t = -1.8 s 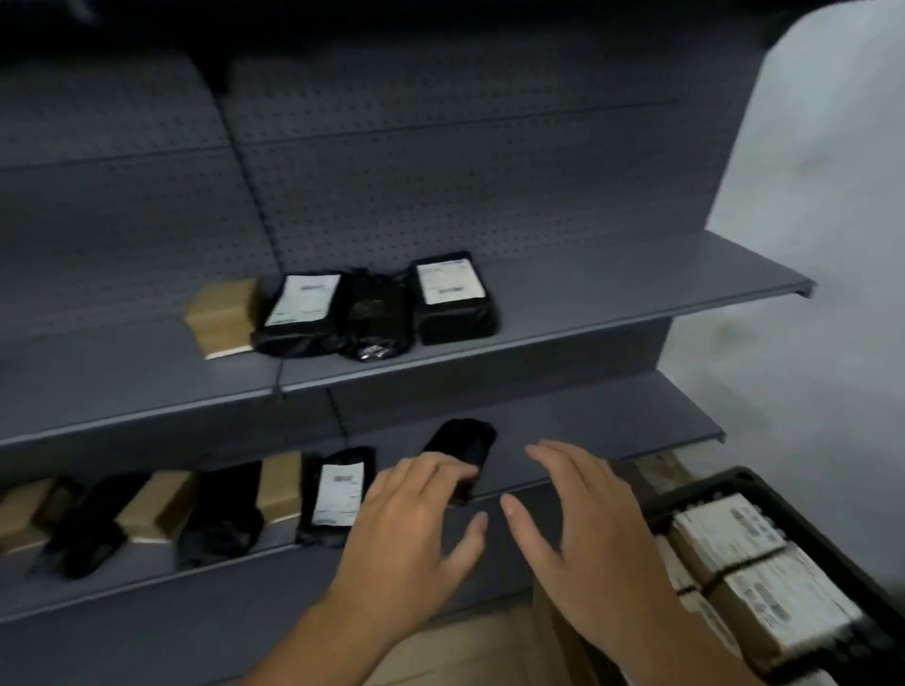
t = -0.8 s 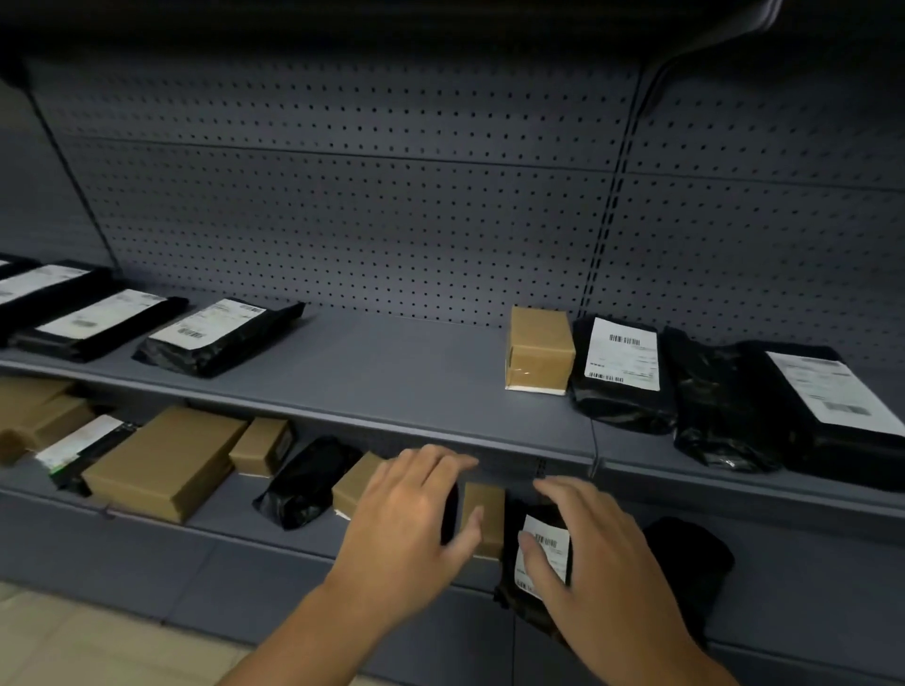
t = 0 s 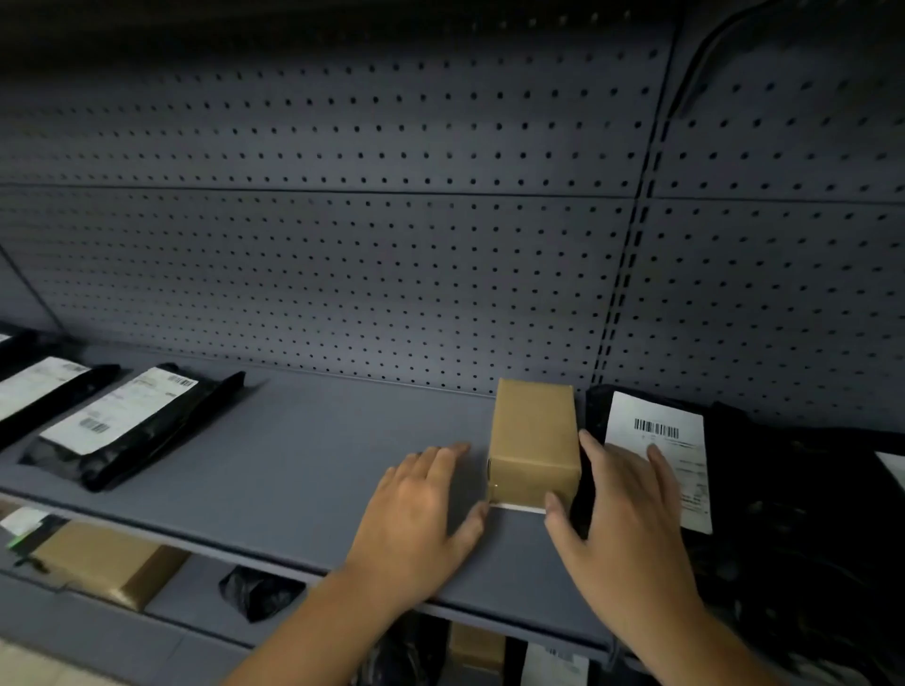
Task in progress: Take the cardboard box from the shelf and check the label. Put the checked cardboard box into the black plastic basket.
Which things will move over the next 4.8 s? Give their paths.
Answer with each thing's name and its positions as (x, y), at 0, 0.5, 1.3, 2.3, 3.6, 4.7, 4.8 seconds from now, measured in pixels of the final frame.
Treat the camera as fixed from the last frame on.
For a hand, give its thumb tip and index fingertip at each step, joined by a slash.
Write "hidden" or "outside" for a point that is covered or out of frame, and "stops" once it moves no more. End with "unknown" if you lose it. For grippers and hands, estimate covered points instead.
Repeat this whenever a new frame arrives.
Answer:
small cardboard box with white label: (534, 443) (528, 413) (518, 399) (624, 582) hidden outside outside
left hand: (484, 504)/(466, 445) (503, 468)/(485, 396) (462, 405)/(452, 355) (501, 583)/(513, 523) unknown
right hand: (554, 500)/(587, 449) (518, 474)/(575, 373) (531, 452)/(557, 352) outside/(690, 600) unknown

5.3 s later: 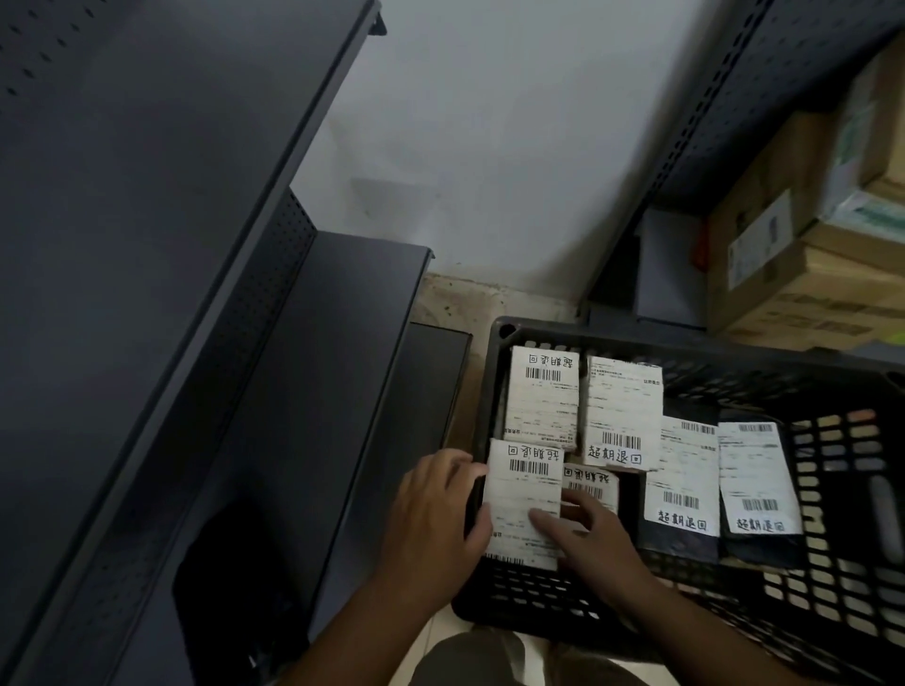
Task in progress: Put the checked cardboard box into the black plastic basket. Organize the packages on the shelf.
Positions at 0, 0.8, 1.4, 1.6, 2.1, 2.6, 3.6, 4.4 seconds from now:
small cardboard box with white label: (523, 504) (575, 547) (575, 547) hidden hidden hidden hidden hidden
left hand: (488, 506)/(485, 475) (510, 507)/(493, 457) outside unknown
right hand: (530, 518)/(545, 494) (532, 505)/(549, 411) outside unknown

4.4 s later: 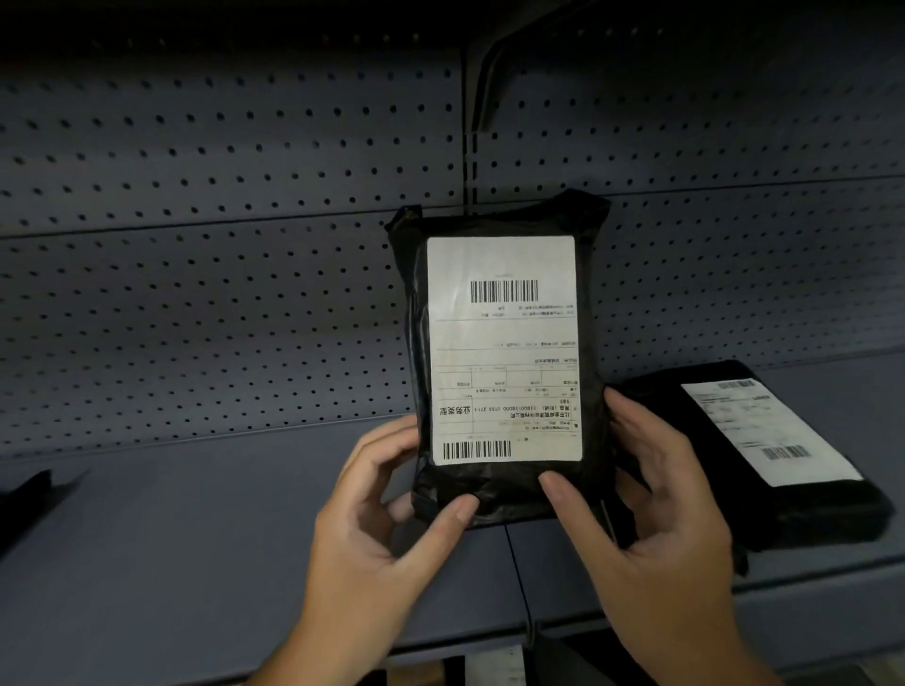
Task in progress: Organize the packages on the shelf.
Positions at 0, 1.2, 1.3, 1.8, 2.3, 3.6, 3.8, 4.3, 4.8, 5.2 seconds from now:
black plastic mailer with label: (505, 361) (448, 480) stops
narrow crinkled black mailer: (643, 396) (643, 396) (643, 396) (643, 396) (714, 457) (722, 386) (763, 356) (654, 433) (605, 486) (605, 486)
boxy black mailer with label: (775, 450) (775, 450) (775, 450) (775, 450) (775, 450) (775, 450) (775, 450) (775, 450) (775, 450) (742, 451)
left hand: (474, 511)/(437, 435) (531, 541)/(515, 475) (616, 559)/(598, 493) (687, 574)/(644, 503) (664, 553)/(639, 461) (703, 488)/(648, 428) (743, 473)/(692, 408) (641, 492)/(607, 415) (634, 495)/(621, 451) (779, 492)/(738, 439)
right hand: (554, 495)/(610, 403) (594, 527)/(600, 463) (640, 539)/(642, 474) (719, 598)/(706, 519) (689, 571)/(683, 472) (759, 494)/(755, 395) (809, 483)/(805, 372) (706, 488)/(711, 441) (717, 504)/(702, 453) (835, 471)/(826, 436)

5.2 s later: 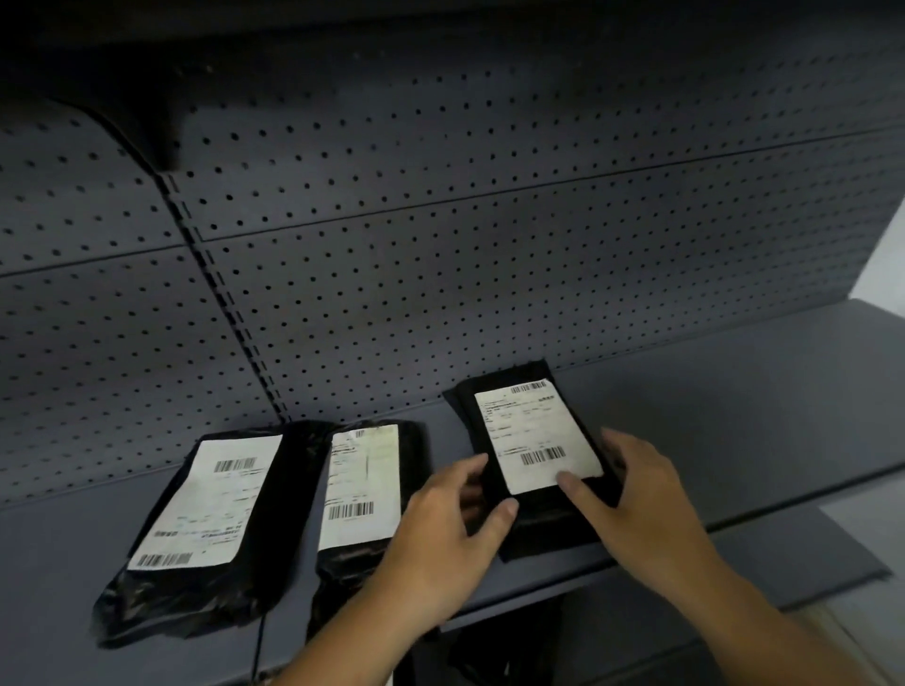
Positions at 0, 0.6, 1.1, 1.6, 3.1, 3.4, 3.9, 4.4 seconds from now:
boxy black mailer with label: (539, 453) (522, 434) (525, 352) (527, 338) hidden hidden hidden hidden
left hand: (511, 500)/(491, 447) (504, 506)/(466, 434) (502, 504)/(466, 412) (505, 507)/(463, 413) outside unknown
right hand: (559, 472)/(589, 432) (559, 474)/(554, 443) (589, 463)/(598, 377) (601, 473)/(613, 371) outside unknown

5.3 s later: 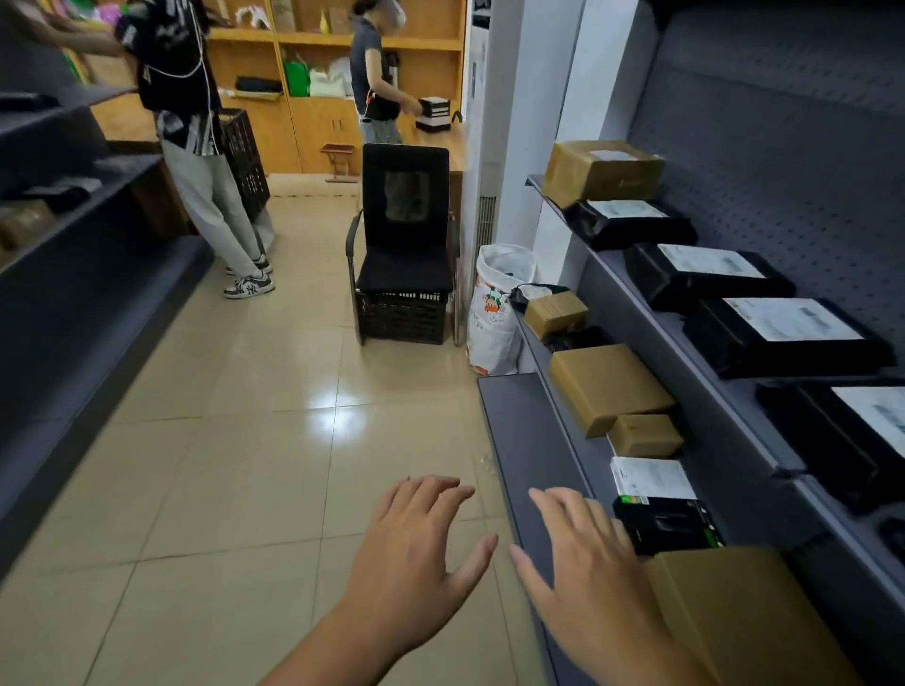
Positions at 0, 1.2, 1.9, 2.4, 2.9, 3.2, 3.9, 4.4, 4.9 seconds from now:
small black mailer with torn label: (534, 296) (534, 296) (534, 296) (534, 296) (534, 296) (534, 296) (524, 293) (522, 286) (511, 243)
left hand: (491, 539)/(472, 501) (422, 241)/(417, 239) (478, 218)/(481, 216) (498, 217)/(506, 218) (490, 238)/(499, 246) (516, 270)/(523, 273) (517, 283)/(519, 289) (510, 277)/(517, 278) (491, 237)/(503, 237)
right hand: (507, 544)/(525, 489) (441, 252)/(454, 247) (487, 227)/(500, 229) (503, 240)/(516, 243) (500, 250)/(511, 257) (513, 280)/(526, 291) (522, 297)/(520, 301) (515, 291)/(518, 295) (500, 249)/(508, 251)

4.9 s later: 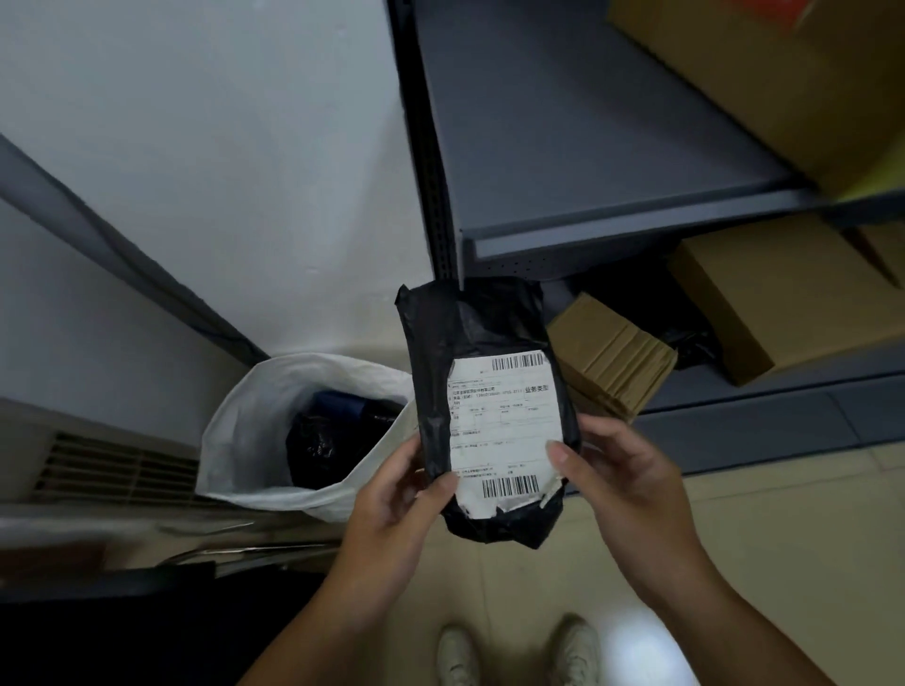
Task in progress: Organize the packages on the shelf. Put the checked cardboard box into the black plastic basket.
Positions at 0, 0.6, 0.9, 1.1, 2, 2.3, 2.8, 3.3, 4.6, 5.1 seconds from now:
small black mailer with torn label: (492, 410) (516, 419) (512, 410) (504, 395) (523, 385) stops
creased taped cardboard box: (611, 356) (611, 356) (611, 356) (611, 356) (607, 359) (612, 357) (617, 352) (616, 350) (702, 380) outside
left hand: (448, 483)/(451, 434) (470, 499)/(470, 445) (491, 470)/(480, 432) (494, 439)/(488, 416) (606, 420)/(585, 385) (618, 407)/(607, 386) (629, 394)/(605, 375) (650, 418)/(576, 362) (681, 446)/(638, 395) outside
right hand: (557, 455)/(561, 426) (594, 472)/(598, 439) (619, 446)/(621, 414) (666, 403)/(671, 373) (652, 383)/(654, 376) (660, 376)/(665, 370) (665, 386)/(662, 370) (657, 358)/(649, 347) (822, 441)/(748, 392) outside

